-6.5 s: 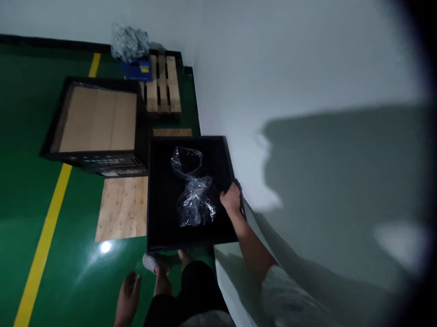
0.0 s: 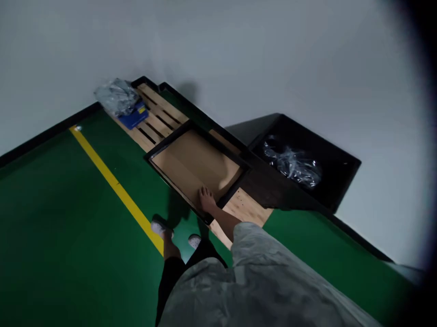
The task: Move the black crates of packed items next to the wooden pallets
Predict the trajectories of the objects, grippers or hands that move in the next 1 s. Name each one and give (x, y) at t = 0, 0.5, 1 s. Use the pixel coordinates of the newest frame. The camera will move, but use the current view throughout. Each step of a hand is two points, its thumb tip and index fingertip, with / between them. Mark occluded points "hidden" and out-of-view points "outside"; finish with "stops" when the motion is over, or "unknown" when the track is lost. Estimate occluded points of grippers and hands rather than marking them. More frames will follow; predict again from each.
brown cardboard sheet: (195, 166) (201, 145) (197, 162)
right hand: (200, 206)/(200, 190) (233, 177)/(235, 171) (209, 196)/(208, 194)

